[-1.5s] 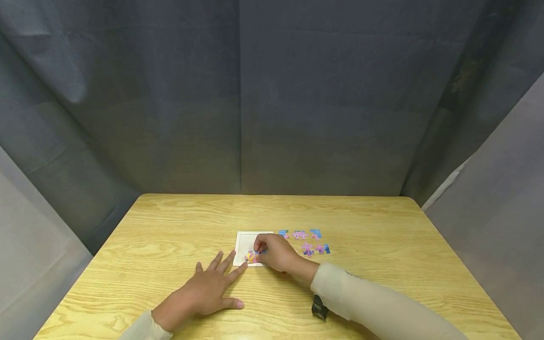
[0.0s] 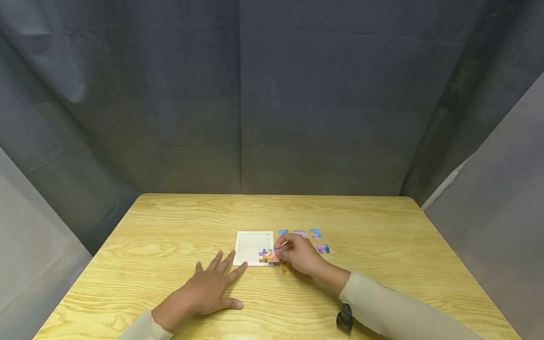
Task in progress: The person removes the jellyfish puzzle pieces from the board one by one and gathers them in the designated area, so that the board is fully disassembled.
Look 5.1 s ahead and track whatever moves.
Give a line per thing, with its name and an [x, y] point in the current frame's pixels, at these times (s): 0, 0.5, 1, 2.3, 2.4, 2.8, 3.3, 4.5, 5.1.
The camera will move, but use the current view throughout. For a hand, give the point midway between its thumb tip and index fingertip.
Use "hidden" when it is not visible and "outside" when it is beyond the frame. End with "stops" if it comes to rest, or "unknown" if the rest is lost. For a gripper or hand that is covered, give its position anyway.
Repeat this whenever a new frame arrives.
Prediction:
pink and yellow puzzle piece: [273, 256] [284, 260] [299, 264] [306, 268] stops
right hand: [284, 250] [296, 254] [311, 258] [317, 262] [317, 262] [309, 257] [289, 253] [274, 253] [272, 247]

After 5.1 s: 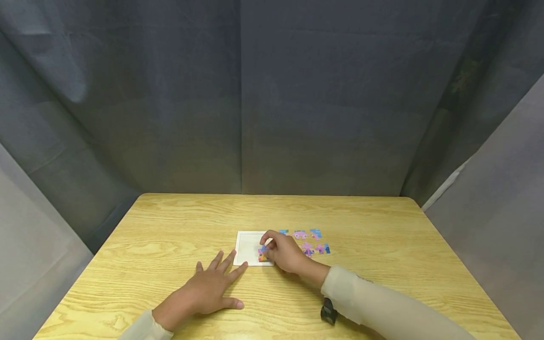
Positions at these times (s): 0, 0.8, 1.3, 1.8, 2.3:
blue, purple and yellow corner puzzle piece: [264, 254] [285, 254] [307, 255] [325, 261] [328, 268]
right hand: [271, 247] [292, 247] [314, 248] [330, 254] [333, 259]

